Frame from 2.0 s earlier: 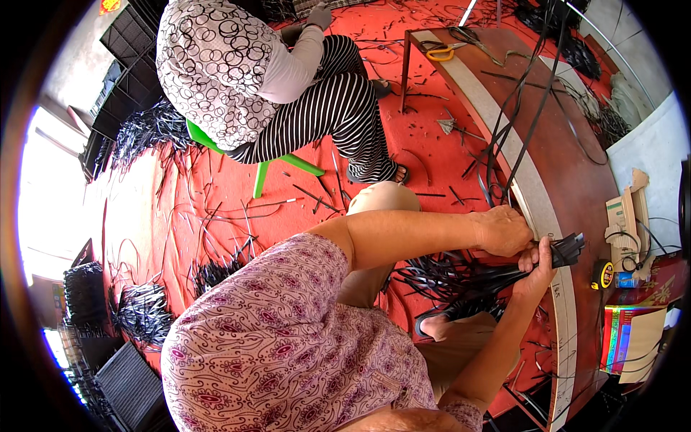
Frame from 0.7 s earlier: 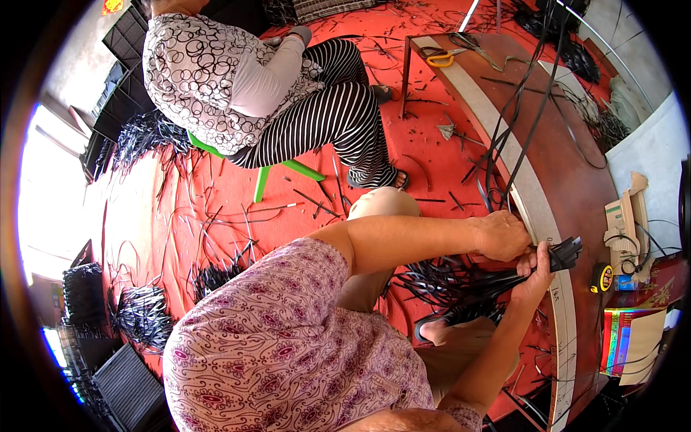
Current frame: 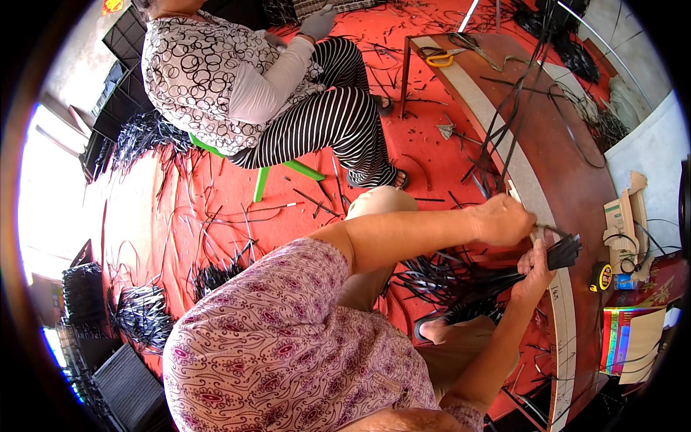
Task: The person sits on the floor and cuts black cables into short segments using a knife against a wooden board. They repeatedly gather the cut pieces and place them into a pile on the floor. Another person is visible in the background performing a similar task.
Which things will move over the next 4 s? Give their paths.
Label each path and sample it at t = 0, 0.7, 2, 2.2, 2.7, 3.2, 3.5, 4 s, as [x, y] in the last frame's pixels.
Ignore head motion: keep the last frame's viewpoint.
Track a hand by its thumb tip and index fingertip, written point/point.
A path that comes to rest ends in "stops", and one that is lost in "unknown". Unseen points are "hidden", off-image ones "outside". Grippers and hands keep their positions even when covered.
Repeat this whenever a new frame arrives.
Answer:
thick bundle of cut black strips: [488, 282] [481, 283] [477, 284] [475, 284] [477, 284] [472, 275] [485, 282] [511, 295]
bunch of long black strips: [507, 124] [452, 41] [351, 80] [320, 62] [354, 60] [391, 122] [512, 154] [536, 176]
left hand: [529, 231]/[519, 224] [451, 79]/[452, 98] [316, 120]/[278, 91] [315, 96]/[288, 68] [298, 60]/[296, 53] [357, 127]/[359, 122] [479, 156]/[495, 140] [549, 261]/[550, 252]
right hand: [542, 240]/[545, 231] [532, 231]/[531, 231] [531, 228]/[529, 231] [530, 229]/[528, 233] [532, 229]/[529, 231] [513, 232]/[515, 232] [518, 238]/[526, 233] [562, 265]/[564, 254]

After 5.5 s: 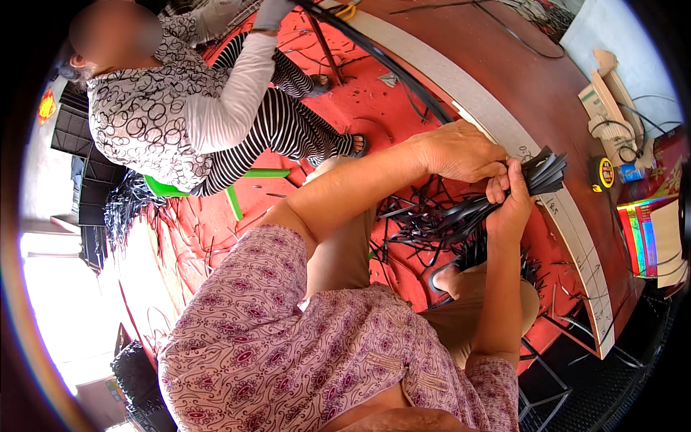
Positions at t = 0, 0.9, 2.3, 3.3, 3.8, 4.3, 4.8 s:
thick bundle of cut black strips: [470, 213] [463, 215] [478, 228] [472, 227] [466, 220] [475, 228] [476, 231]
bunch of long black strips: [389, 65] [333, 85] [332, 123] [390, 96] [375, 67] [398, 86] [399, 80]
left hand: [502, 172]/[496, 164] [491, 149]/[477, 144] [536, 186]/[524, 191] [513, 171]/[500, 165] [502, 180]/[492, 173] [511, 195]/[505, 187] [517, 196]/[513, 190]
right hand: [517, 163]/[508, 168] [528, 169]/[521, 169] [545, 188]/[533, 198] [526, 183]/[519, 186] [525, 174]/[515, 181] [537, 185]/[528, 202] [537, 185]/[529, 197]

